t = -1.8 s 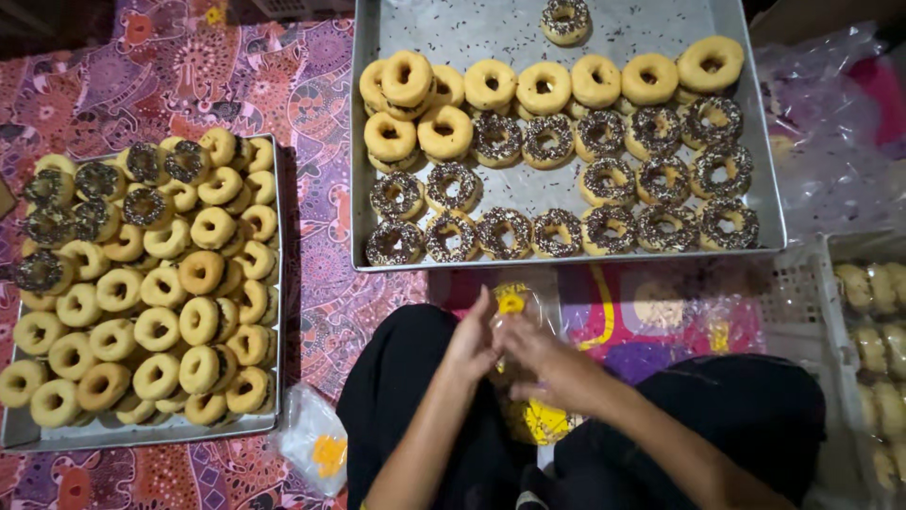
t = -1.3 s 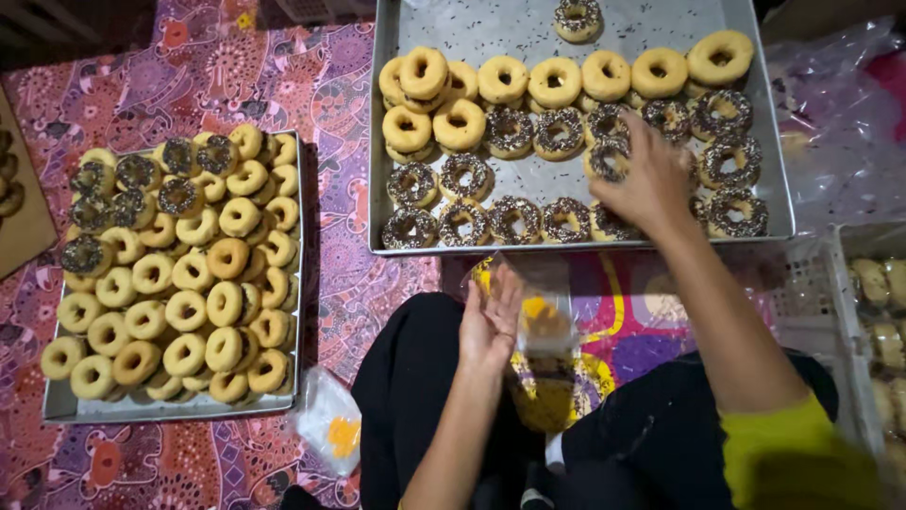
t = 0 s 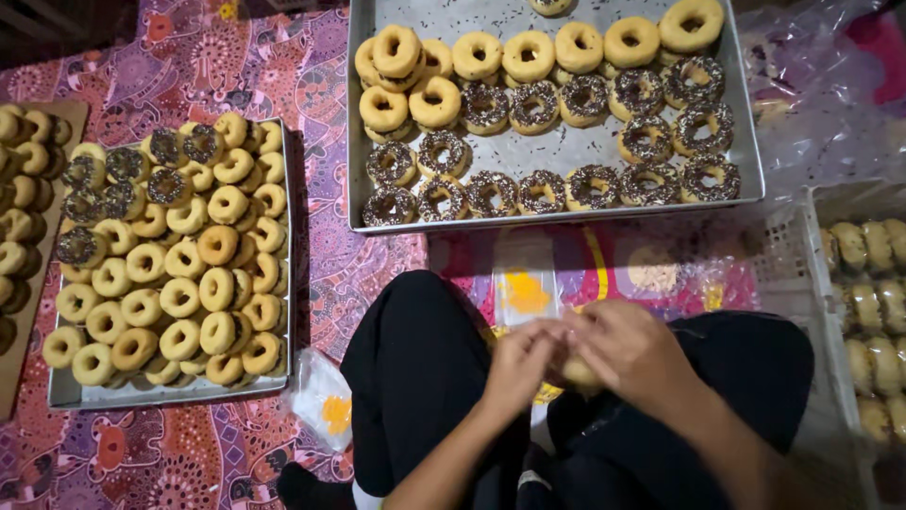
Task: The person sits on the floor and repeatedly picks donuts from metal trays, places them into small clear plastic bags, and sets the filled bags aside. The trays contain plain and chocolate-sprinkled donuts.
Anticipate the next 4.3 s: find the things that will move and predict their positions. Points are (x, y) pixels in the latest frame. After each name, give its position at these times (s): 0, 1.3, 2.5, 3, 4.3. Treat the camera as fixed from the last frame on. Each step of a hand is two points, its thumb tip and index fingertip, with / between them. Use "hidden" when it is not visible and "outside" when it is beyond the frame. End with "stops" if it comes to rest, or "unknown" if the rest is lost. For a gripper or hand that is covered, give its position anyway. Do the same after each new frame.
chocolate-sprinkled donut: (578, 368) (486, 413) hidden hidden hidden
chocolate-sprinkled donut: (542, 194) (542, 194) (542, 194) (542, 194) (584, 222)
clear bag with yellow logo: (566, 361) (481, 399) (580, 256) hidden hidden
clear bag with yellow logo: (525, 283) (525, 283) (525, 283) (529, 286) (473, 273)
left hand: (559, 335)/(570, 333) (416, 370)/(428, 366) (506, 292)/(492, 265) (511, 288)/(499, 246) (464, 268)/(491, 259)
right hand: (584, 346)/(578, 325) (483, 354)/(472, 354) (571, 268)/(592, 270) (494, 258)/(494, 245) (595, 235)/(579, 224)

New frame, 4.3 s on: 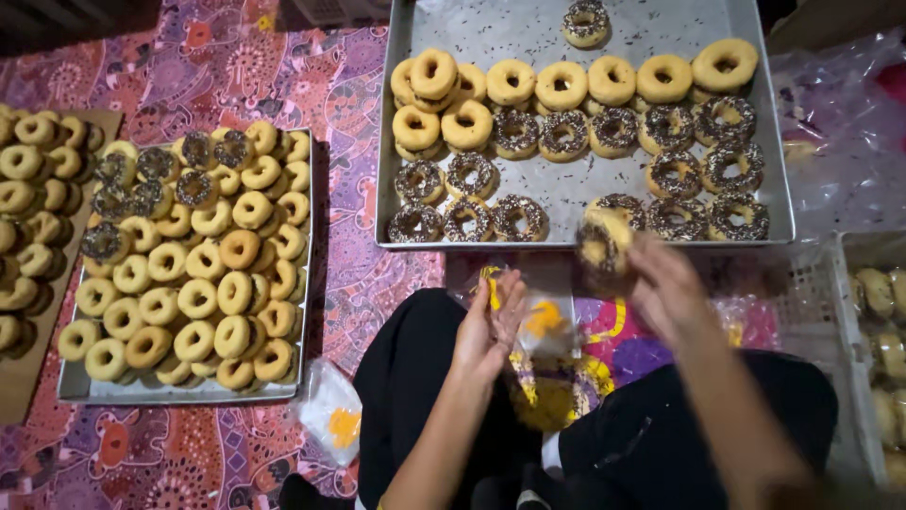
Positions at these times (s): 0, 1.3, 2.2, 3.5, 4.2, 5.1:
chocolate-sprinkled donut: (604, 244) (573, 471) (445, 368) (604, 274) stops
stack of clear plastic bags: (331, 412) (331, 412) (331, 412) (296, 448) (338, 310) (350, 309)
clear bag with yellow logo: (491, 289) (579, 469) (445, 371) (604, 274) stops
left hand: (479, 281)/(507, 274) (575, 428)/(586, 430) (415, 399)/(419, 396) (307, 454)/(309, 437) (355, 332)/(310, 317) (503, 288)/(486, 274)
right hand: (617, 259)/(600, 246) (621, 394)/(625, 380) (486, 397)/(486, 392) (607, 287)/(636, 281) (601, 336)/(610, 309) (516, 333)/(519, 292)

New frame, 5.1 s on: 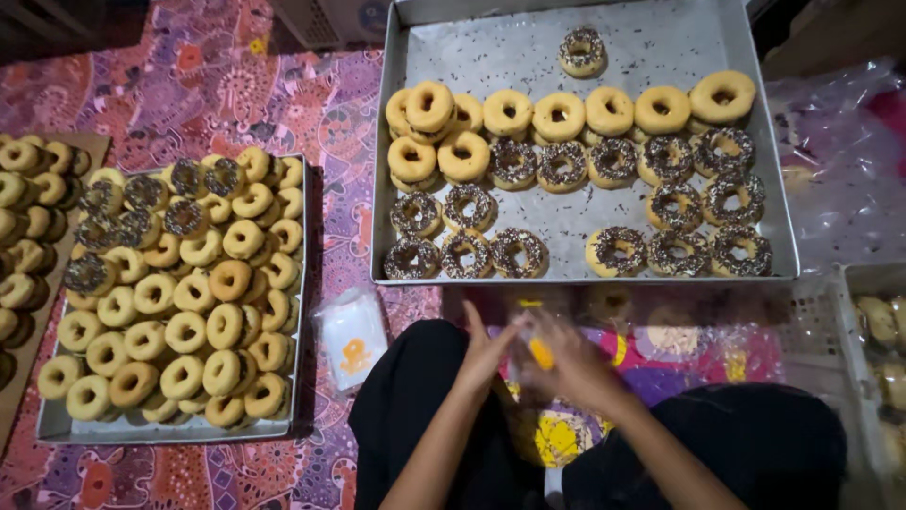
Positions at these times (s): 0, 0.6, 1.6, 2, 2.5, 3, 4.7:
chocolate-sprinkled donut: (613, 302) (613, 302) (613, 302) (613, 302) (613, 302) (613, 302) outside
chocolate-sprinkled donut: (518, 254) (520, 247) (578, 442) (596, 486) (539, 449) (486, 414) outside
clear bag with yellow logo: (613, 302) (613, 302) (613, 302) (613, 302) (613, 302) (613, 302) outside
clear bag with yellow logo: (535, 344) (450, 330) (570, 446) (599, 486) (546, 455) (495, 426) outside
left hand: (511, 325)/(494, 311) (451, 325)/(469, 316) (555, 384)/(537, 360) (571, 449)/(583, 452) outside (461, 452)/(462, 443) (426, 375)/(427, 369)
right hand: (526, 373)/(528, 330) (527, 284)/(522, 204) (602, 419)/(612, 391) (618, 468)/(610, 450) outside/(586, 471) (513, 451)/(510, 438) outside

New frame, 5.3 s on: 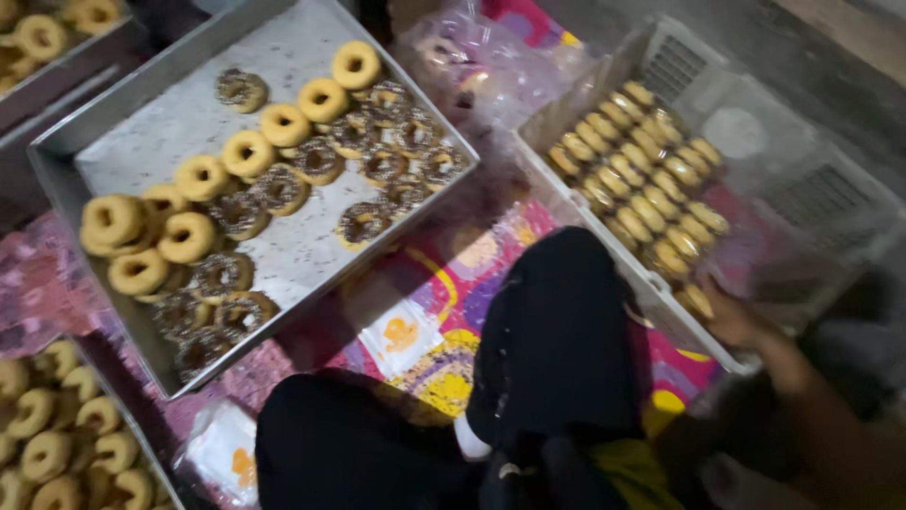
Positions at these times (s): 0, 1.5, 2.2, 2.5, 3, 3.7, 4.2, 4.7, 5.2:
chocolate-sprinkled donut: (243, 315) (243, 315) (331, 370) (347, 381) (380, 403) (426, 465) (417, 473) (411, 496) (296, 500)
clear bag with yellow logo: (395, 329) (294, 393) (288, 390) (307, 388) (375, 414) (429, 452) (412, 467) (403, 491) (296, 503)
right hand: (686, 325)/(701, 264) (313, 415)/(295, 388) (333, 380)/(317, 301) (358, 398)/(359, 309) (370, 387)/(362, 375) (422, 351)/(418, 337) (414, 419)/(396, 401) (423, 491)/(410, 476) (332, 475)/(335, 472)

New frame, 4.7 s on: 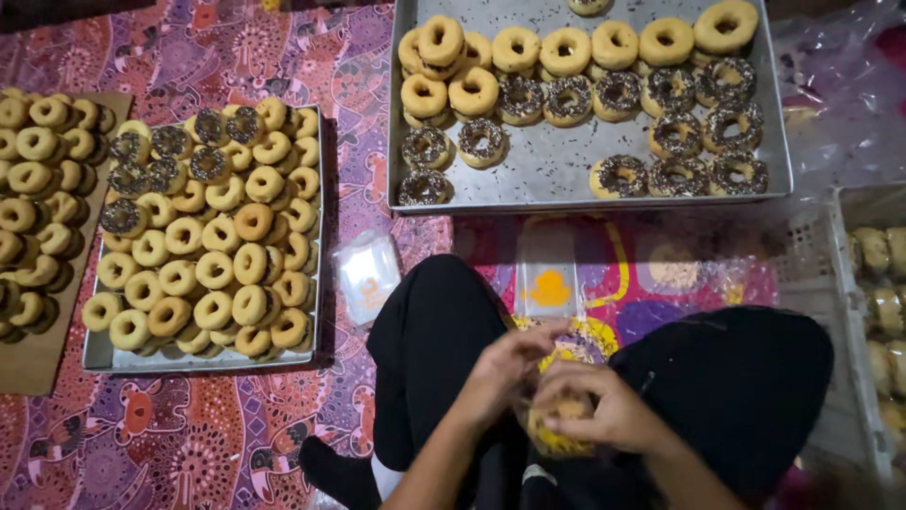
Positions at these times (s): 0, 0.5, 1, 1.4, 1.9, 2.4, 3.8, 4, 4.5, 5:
chocolate-sprinkled donut: (562, 422) (440, 346) (600, 241) (609, 248) stops
chocolate-sprinkled donut: (481, 142) (481, 142) (481, 142) (481, 142) (481, 142) (522, 176) hidden (539, 378) (526, 385) (479, 329)
clear bag with yellow logo: (559, 414) (440, 348) (600, 241) (609, 248) stops
clear bag with yellow logo: (548, 276) (548, 276) (548, 276) (548, 272) (461, 256) (440, 250) (563, 359) (538, 374) (525, 373) (479, 329)
left hand: (528, 379)/(559, 375) (425, 372)/(418, 369) (535, 271)/(524, 241) (532, 292)/(526, 259) (439, 253)/(464, 247) (423, 248)/(449, 233) (557, 347)/(563, 344) (541, 374)/(548, 371) (496, 334)/(503, 326) (465, 347)/(460, 338)
right hand: (558, 426)/(550, 405) (478, 351)/(478, 350) (596, 242)/(620, 239) (529, 256)/(532, 246) (500, 270)/(497, 250) (513, 207)/(562, 124) (592, 341)/(589, 327) (647, 311)/(651, 263) (540, 345)/(527, 342) (507, 333)/(510, 323)

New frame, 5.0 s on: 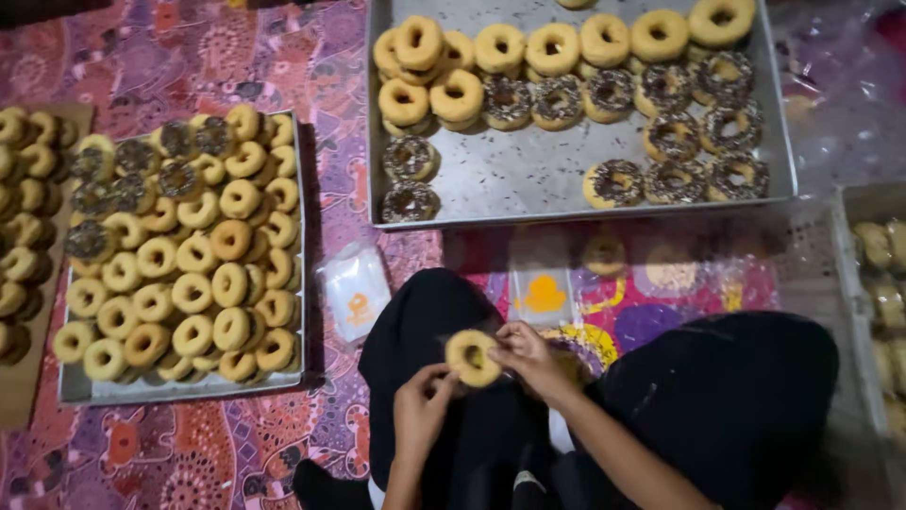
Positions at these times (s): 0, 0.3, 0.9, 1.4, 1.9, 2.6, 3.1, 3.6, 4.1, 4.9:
chocolate-sprinkled donut: (603, 255) hidden hidden hidden hidden hidden hidden hidden hidden (606, 273)
chocolate-sprinkled donut: (473, 357) (604, 246) (609, 246) (609, 246) (609, 246) (609, 246) (609, 246) (609, 246) (609, 246) (616, 263)
chocolate-sprinkled donut: (613, 184) (613, 184) (613, 184) (613, 184) (592, 281) (584, 280) (602, 397) (576, 394) (461, 340) (605, 254)
clear bag with yellow logo: (603, 255) hidden hidden hidden hidden hidden hidden hidden hidden (606, 273)
clear bag with yellow logo: (473, 358) (604, 246) (609, 246) (609, 246) (609, 246) (609, 246) (609, 246) (609, 246) (609, 246) (616, 263)
clear bag with yellow logo: (539, 282) (539, 282) (535, 283) (480, 256) (497, 257) (572, 274) (601, 391) (574, 389) (461, 340) (604, 255)
left hand: (460, 375)/(454, 365) (533, 292)/(514, 261) (521, 272)/(506, 258) (472, 255)/(500, 247) (488, 261)/(517, 247) (547, 280)/(557, 267) (586, 359)/(597, 356) (550, 359)/(578, 346) (445, 356)/(442, 348) (572, 270)/(573, 262)
right hand: (502, 352)/(505, 342) (613, 247)/(629, 250) (532, 266)/(533, 260) (635, 202)/(617, 137) (595, 303)/(652, 203) (595, 302)/(598, 276) (620, 344)/(620, 327) (563, 405)/(559, 377) (493, 339)/(491, 338) (621, 258)/(606, 252)

